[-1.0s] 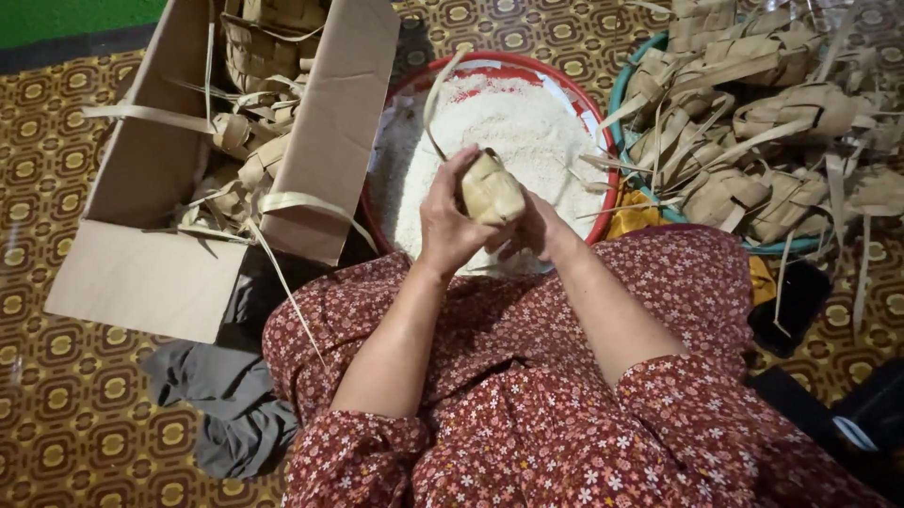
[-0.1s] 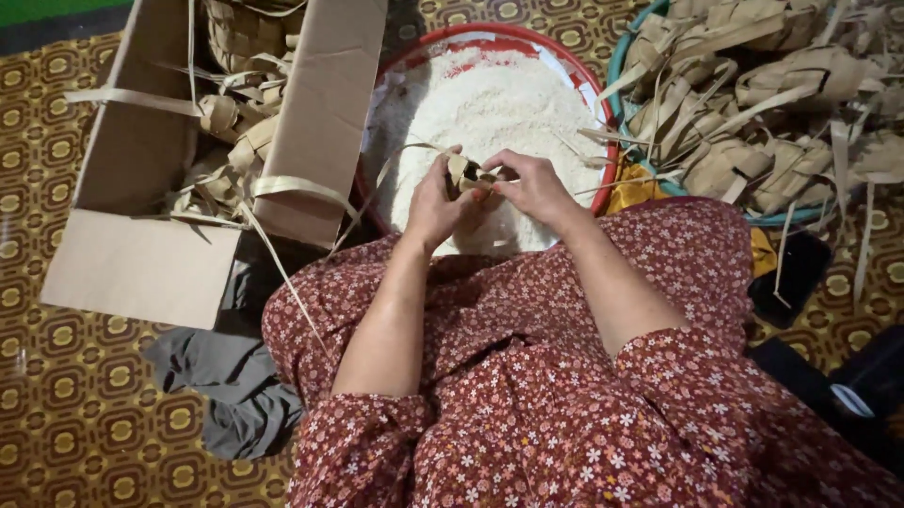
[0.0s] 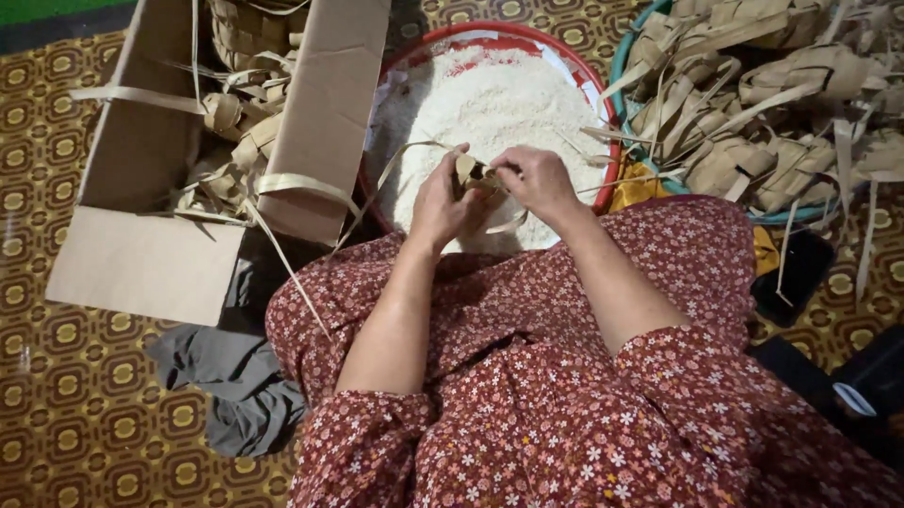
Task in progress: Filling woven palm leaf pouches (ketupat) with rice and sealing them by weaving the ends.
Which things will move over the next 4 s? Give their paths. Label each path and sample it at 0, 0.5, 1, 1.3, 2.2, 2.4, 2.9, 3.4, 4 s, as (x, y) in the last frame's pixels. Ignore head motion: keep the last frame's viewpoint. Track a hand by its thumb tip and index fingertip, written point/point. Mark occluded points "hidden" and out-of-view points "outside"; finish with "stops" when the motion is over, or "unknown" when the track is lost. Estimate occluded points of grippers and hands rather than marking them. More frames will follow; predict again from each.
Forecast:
woven palm leaf pouch: (476, 175) (485, 182) (486, 178) (483, 181) (486, 171) (471, 183) (467, 185) (462, 184) (467, 191)
left hand: (482, 197)/(469, 146) (475, 210)/(473, 154) (491, 195)/(475, 146) (491, 185)/(485, 156) (493, 174)/(488, 159) (486, 180)/(467, 150) (490, 179)/(473, 160) (488, 178)/(472, 165) (505, 213)/(481, 168)
right hand: (497, 172)/(492, 167) (475, 157)/(467, 143) (471, 148)/(478, 145) (464, 144)/(478, 149) (496, 109)/(503, 124) (515, 110)/(520, 79) (482, 165)/(486, 162) (462, 175)/(468, 181) (471, 179)/(475, 164)

